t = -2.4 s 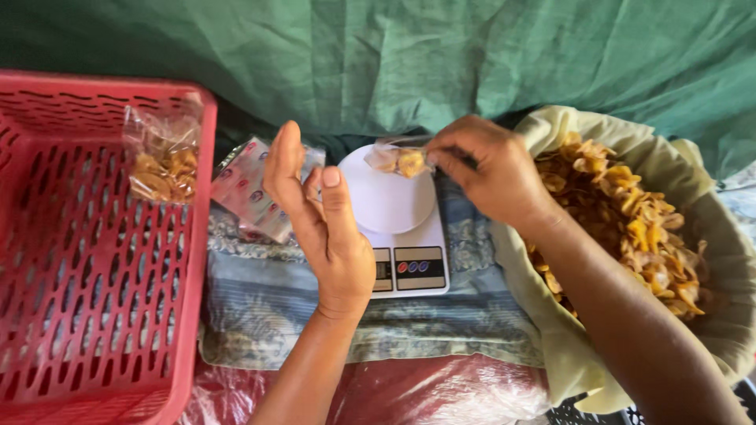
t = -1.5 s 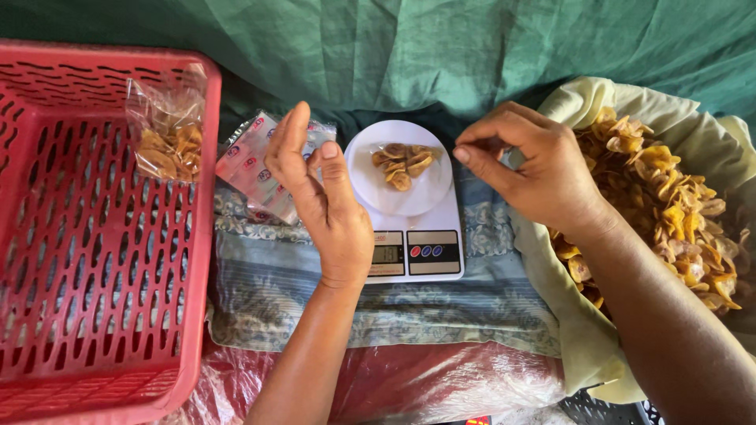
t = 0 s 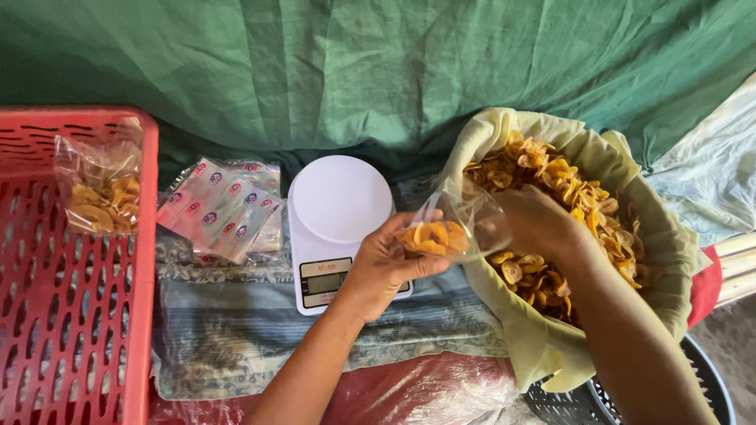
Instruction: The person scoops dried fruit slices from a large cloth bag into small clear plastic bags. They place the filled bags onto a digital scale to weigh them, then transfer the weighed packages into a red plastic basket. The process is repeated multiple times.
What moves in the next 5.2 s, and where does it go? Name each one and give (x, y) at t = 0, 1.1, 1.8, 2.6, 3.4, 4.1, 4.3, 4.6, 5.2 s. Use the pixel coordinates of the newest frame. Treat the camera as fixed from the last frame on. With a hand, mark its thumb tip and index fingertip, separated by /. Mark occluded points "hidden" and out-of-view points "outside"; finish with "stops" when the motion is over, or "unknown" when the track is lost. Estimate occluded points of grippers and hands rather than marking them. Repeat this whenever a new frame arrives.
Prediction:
clear plastic bag of dried fruit slices: (449, 229) (412, 206) (426, 211) (384, 191) (341, 200) stops
left hand: (441, 264)/(438, 218) (412, 234)/(407, 204) (424, 245)/(420, 213) (272, 195)/(248, 170) (256, 192)/(237, 170) (253, 191)/(235, 169) (258, 189)/(242, 167) (273, 189)/(253, 167) (276, 187)/(260, 164)
right hand: (490, 240)/(486, 217) (516, 233)/(517, 226) (513, 189)/(511, 168) (389, 157)/(376, 146) (369, 216)/(372, 212) (381, 190)/(395, 184) (391, 197)/(404, 186) (492, 222)/(497, 208) (388, 247)/(389, 231)

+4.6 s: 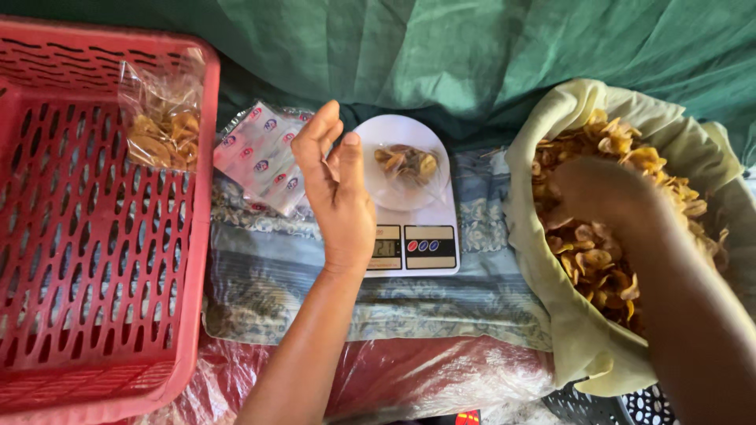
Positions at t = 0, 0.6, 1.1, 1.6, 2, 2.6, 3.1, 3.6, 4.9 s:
dried fruit slice: hidden (454, 213) (406, 188) (406, 188) (406, 188) hidden hidden hidden hidden
right hand: (561, 212)/(567, 197) (466, 221)/(470, 203) (478, 187)/(478, 173) (573, 205)/(566, 205) (576, 208)/(579, 195) (443, 218)/(433, 207) (575, 221)/(570, 212) (571, 225)/(564, 224) (504, 178)/(500, 140)

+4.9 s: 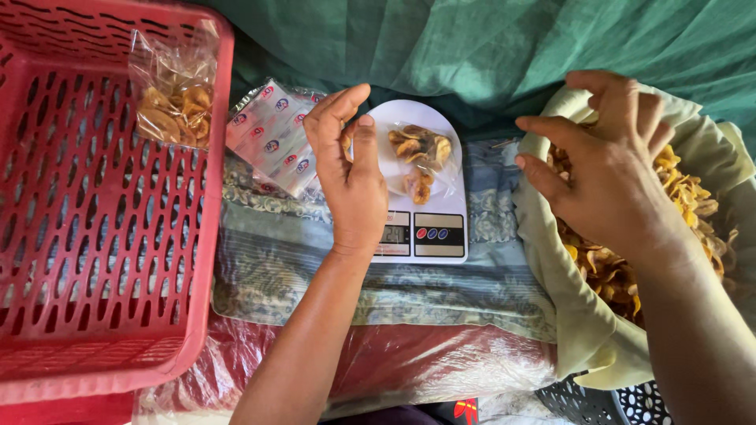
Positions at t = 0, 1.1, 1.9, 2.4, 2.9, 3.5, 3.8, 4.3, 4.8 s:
clear plastic bag of dried fruit slices: (421, 153) (467, 171) (485, 169) (491, 174) (469, 180) (123, 60) (104, 108) (108, 110) (166, 123)
left hand: (368, 121)/(363, 91) (439, 159)/(425, 150) (482, 231)/(474, 124) (470, 181)/(476, 155) (447, 185)/(443, 170) (420, 195)/(405, 168) (337, 160)/(330, 144) (332, 172)/(324, 156) (332, 169)/(321, 150)
right hand: (527, 172)/(525, 132) (521, 147)/(521, 143) (546, 131)/(551, 113) (503, 136)/(507, 122) (477, 157)/(474, 81) (130, 52)/(133, 18) (104, 100)/(104, 89) (105, 109)/(102, 83) (113, 141)/(29, 77)

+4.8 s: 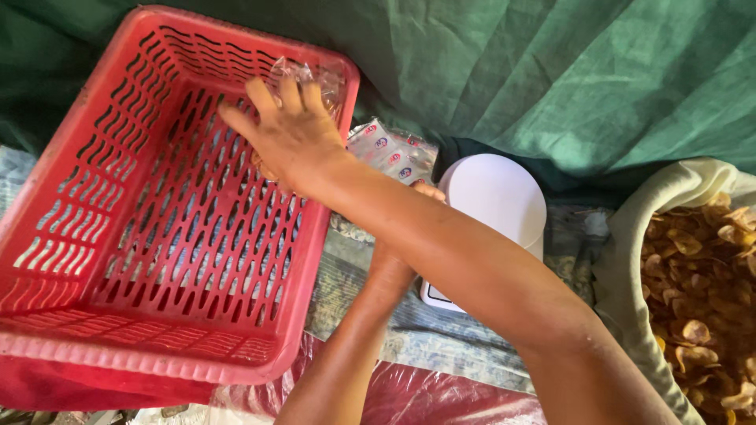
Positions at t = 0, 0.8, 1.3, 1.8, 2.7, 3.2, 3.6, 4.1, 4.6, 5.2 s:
small clear plastic bag: hidden hidden hidden (444, 202) (605, 244) (648, 287) (644, 313) (595, 314) (636, 328) (618, 264)
left hand: (448, 221)/(441, 202) (426, 230)/(404, 195) (404, 201)/(399, 191) (454, 236)/(444, 190) (587, 254)/(554, 258) (648, 296)/(626, 289) (647, 301)/(622, 301) (607, 279)/(577, 285) (634, 304)/(615, 301) (708, 321)/(671, 303)
right hand: (270, 168)/(230, 111) (391, 151)/(385, 138) (434, 219)/(412, 200) (465, 225)/(459, 216) (630, 245)/(627, 241) (668, 282)/(648, 263) (652, 291)/(659, 288) (634, 276)/(659, 284) (653, 317)/(650, 306) (640, 302)/(666, 302)

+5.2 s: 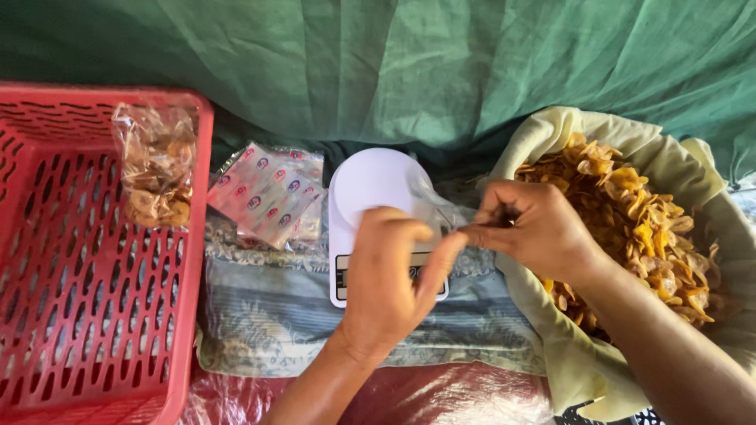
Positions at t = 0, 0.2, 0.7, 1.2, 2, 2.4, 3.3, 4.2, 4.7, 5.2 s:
small clear plastic bag: (439, 207) (446, 217) (444, 227) (491, 241) (502, 244) (510, 235) (488, 249) (494, 241) (503, 244) (489, 248)
dried fruit slice: hidden hidden hidden hidden hidden hidden (509, 242) (527, 225) (526, 217) (486, 246)
left hand: (464, 238)/(431, 231) (461, 233)/(447, 237) (420, 244)/(410, 192) (520, 315)/(445, 168) (505, 249)/(523, 226) (495, 246)/(484, 201) (488, 272)/(483, 221) (468, 245)/(476, 203) (472, 248)/(485, 208) (474, 249)/(490, 211)
right hand: (462, 235)/(483, 229) (461, 259)/(486, 247) (486, 236)/(488, 199) (514, 224)/(521, 215) (513, 236)/(521, 220) (552, 224)/(552, 210) (535, 252)/(539, 234) (547, 244)/(558, 225) (549, 235)/(564, 221) (513, 257)/(501, 239)

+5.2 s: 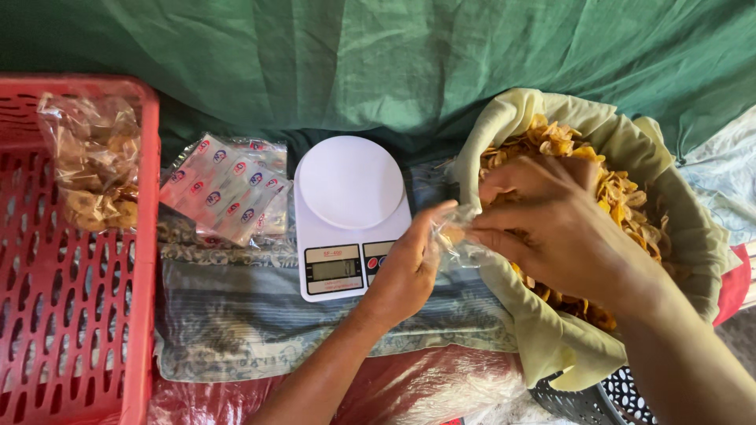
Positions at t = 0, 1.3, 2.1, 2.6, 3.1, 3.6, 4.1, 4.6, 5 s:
dried fruit slice: hidden hidden (536, 216) (460, 236) hidden hidden hidden hidden hidden
left hand: (441, 239)/(455, 200) (463, 270)/(468, 243) (462, 266)/(465, 243) (464, 272)/(463, 243) (465, 269)/(463, 246) (463, 271)/(461, 228) (464, 273)/(463, 232) (469, 275)/(461, 220) (468, 277)/(421, 186)
right hand: (478, 244)/(466, 227) (517, 222)/(486, 212) (564, 225)/(559, 204) (497, 243)/(471, 230) (495, 239)/(464, 219) (520, 189)/(508, 184) (528, 197)/(513, 178) (492, 242)/(470, 217) (470, 236)/(473, 224)

